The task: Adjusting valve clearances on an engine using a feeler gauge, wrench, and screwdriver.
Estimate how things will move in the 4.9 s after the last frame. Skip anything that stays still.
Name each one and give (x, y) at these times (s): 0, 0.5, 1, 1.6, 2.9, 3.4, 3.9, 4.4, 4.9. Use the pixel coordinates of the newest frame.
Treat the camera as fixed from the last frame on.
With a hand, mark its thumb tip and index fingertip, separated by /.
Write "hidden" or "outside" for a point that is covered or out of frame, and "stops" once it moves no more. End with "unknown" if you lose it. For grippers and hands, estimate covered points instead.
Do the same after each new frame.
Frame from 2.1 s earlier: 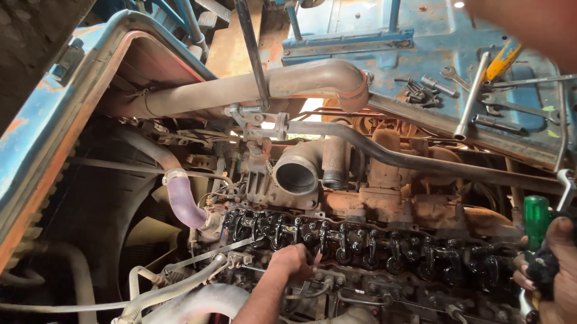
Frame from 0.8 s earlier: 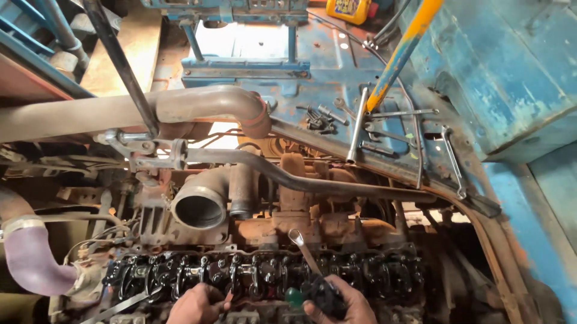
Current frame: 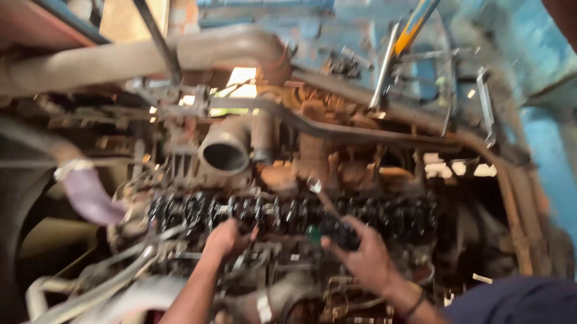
silver ring wrench: (332, 212) (325, 216) (326, 208) (301, 311) (335, 192) (327, 190) (321, 194) (318, 199) (319, 202)
green-handled screwdriver with black rag: (335, 232) (330, 241) (331, 231) (326, 314) (342, 223) (336, 221) (332, 224) (327, 227) (328, 229)
thin metal feeler gauge strip: (242, 242) (240, 242) (239, 247) (237, 253) (237, 251) (231, 254) (233, 250) (226, 252) (229, 253)
left hand: (255, 236)/(241, 238) (252, 240)/(241, 240) (256, 224)/(241, 225) (257, 227)/(246, 227) (256, 226)/(245, 226) (250, 230)/(241, 229) stops
right hand: (319, 245)/(327, 238) (315, 250)/(324, 245) (315, 240)/(328, 228) outside/(318, 321) (326, 230)/(334, 219) (319, 230)/(330, 217) (314, 232)/(326, 218) (312, 235)/(323, 222) (313, 238)/(324, 224)

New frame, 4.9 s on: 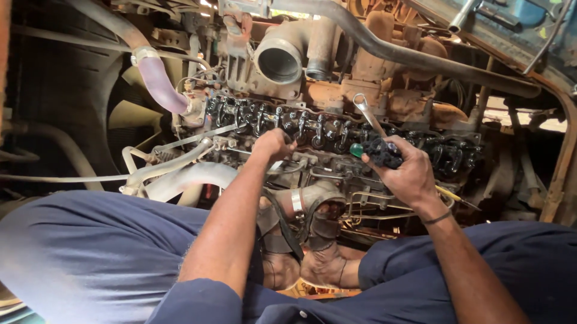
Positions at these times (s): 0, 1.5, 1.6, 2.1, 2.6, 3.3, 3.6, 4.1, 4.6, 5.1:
silver ring wrench: (377, 126) (373, 132) (375, 133) (373, 132) (370, 130) (336, 91) (350, 84) (428, 30) (367, 92) (339, 120)
green-handled screwdriver with black rag: (380, 154) (378, 157) (380, 158) (378, 157) (376, 152) (351, 109) (361, 111) (385, 46) (364, 88) (266, 36)
thin metal feeler gauge strip: (277, 163) (279, 162) (281, 162) (278, 163) (291, 152) stops
left hand: (296, 147)/(288, 145) (300, 143)/(291, 144) (300, 143)/(291, 144) (299, 142)/(290, 144) (313, 121)/(295, 123) (341, 83)/(356, 85) (353, 83)/(361, 87) (392, 65)/(391, 24) (361, 108)/(386, 79) (303, 43)/(284, 41)
right hand: (363, 159)/(377, 148) (363, 165)/(375, 149) (363, 165)/(375, 149) (362, 164)/(373, 150) (361, 160)/(371, 145) (357, 124)/(351, 95) (354, 128)/(359, 92) (461, 14)/(420, 41) (380, 111)/(382, 124) (357, 123)/(364, 130)

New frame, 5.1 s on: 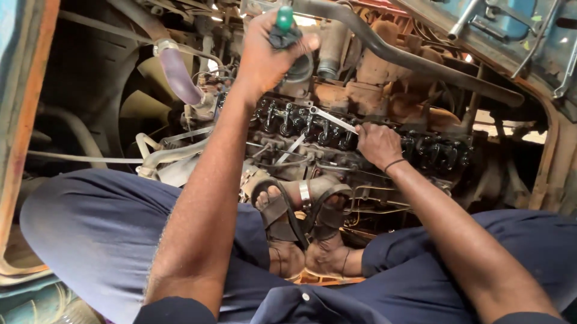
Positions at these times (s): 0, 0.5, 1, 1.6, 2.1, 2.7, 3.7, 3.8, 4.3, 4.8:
silver ring wrench: (341, 123) (344, 115) (357, 117) (350, 115) (343, 109) (342, 108) (336, 119) (335, 119) (340, 120) (341, 120)
green-handled screwdriver with black rag: (284, 34) (374, 149) (397, 163) (330, 96) (310, 94) (303, 88) (298, 92) (298, 91) (302, 86) (306, 91)
left hand: (317, 43)/(300, 41) (407, 157)/(397, 153) (430, 192)/(414, 182) (327, 71)/(333, 94) (304, 62)/(311, 89) (299, 57)/(308, 86) (292, 59)/(299, 83) (292, 57)/(302, 85) (295, 55)/(306, 83) (296, 55)/(303, 78)
right hand: (357, 127)/(363, 134) (363, 116)/(375, 117) (385, 90)/(390, 102) (366, 90)/(377, 85) (363, 108)/(362, 97) (378, 106)/(344, 105) (350, 126)/(350, 113) (351, 126)/(351, 113) (355, 126)/(356, 114) (356, 127)/(358, 114)

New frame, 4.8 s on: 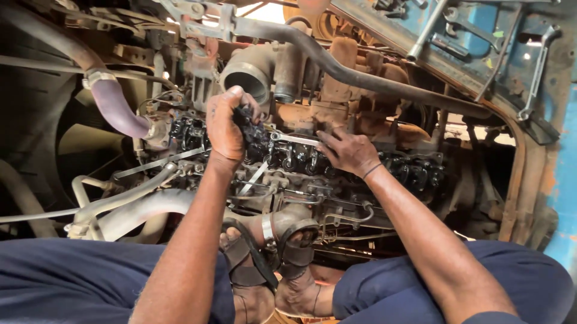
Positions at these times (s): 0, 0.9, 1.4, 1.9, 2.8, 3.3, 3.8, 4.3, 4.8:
silver ring wrench: (302, 140) (303, 141) (303, 141) (303, 141) (303, 142) (302, 141) (306, 142) (305, 125) (302, 120)
green-handled screwdriver with black rag: (250, 127) (243, 126) (241, 126) (233, 125) (224, 123) (221, 122) (273, 121) (275, 122) (270, 117)
left hand: (232, 89)/(245, 112) (220, 87)/(232, 106) (214, 89)/(227, 102) (200, 87)/(216, 104) (184, 89)/(201, 106) (183, 86)/(201, 105) (261, 87)/(272, 109) (267, 86)/(273, 111) (275, 87)/(276, 91)
right hand: (318, 148)/(319, 134) (320, 148)/(319, 135) (321, 148)/(320, 134) (321, 147)/(320, 134) (321, 148)/(320, 134) (320, 147)/(319, 133) (323, 142)/(324, 132) (321, 115)/(333, 111) (319, 119)/(329, 110)

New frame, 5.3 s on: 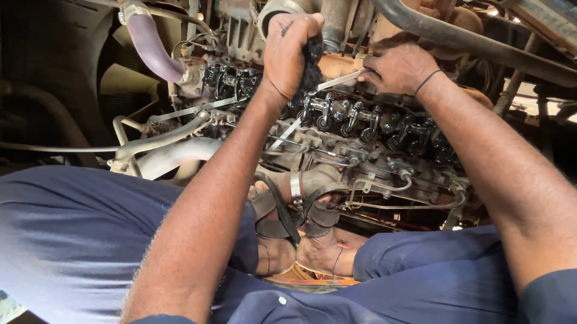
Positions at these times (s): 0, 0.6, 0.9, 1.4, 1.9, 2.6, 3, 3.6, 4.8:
silver ring wrench: (342, 79) (343, 102) (345, 109) (340, 88) (319, 87) (337, 98) (345, 77) (345, 86) (340, 86)
green-handled screwdriver with black rag: (311, 59) (308, 63) (310, 59) (307, 56) (354, 68) (378, 96) (380, 92) (385, 93) (372, 73)
left hand: (312, 17)/(311, 40) (314, 30)/(312, 36) (315, 29)/(312, 30) (306, 27)/(311, 21) (409, 61)/(398, 57) (416, 96)/(414, 94) (424, 106)/(421, 98) (428, 89)/(424, 76) (423, 74)/(413, 67)
right hand: (363, 78)/(372, 70) (365, 104)/(378, 103) (365, 117)/(374, 123) (362, 81)/(371, 76) (370, 86)/(376, 78) (361, 106)/(379, 94) (367, 110)/(378, 104) (379, 83)/(382, 84) (382, 86)/(376, 72)

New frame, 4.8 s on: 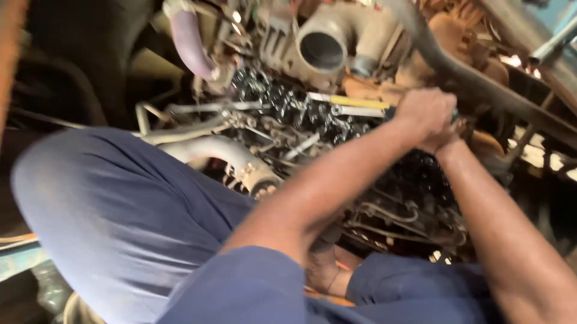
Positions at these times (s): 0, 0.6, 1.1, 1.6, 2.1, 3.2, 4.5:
silver ring wrench: (362, 112) (459, 161) outside outside hidden outside outside
green-handled screwdriver with black rag: (401, 109) (504, 72) outside outside outside outside outside
thin metal feeler gauge strip: (303, 146) (303, 146) (303, 146) (303, 146) (303, 146) (310, 170) (314, 167)
left hand: (453, 120)/(444, 111) outside/(539, 51) outside outside (423, 157)/(421, 142) (329, 156)/(320, 146) (333, 152)/(327, 144)
right hand: (404, 119)/(401, 104) (450, 177)/(441, 206) outside/(550, 202) (520, 200)/(506, 191) outside outside outside

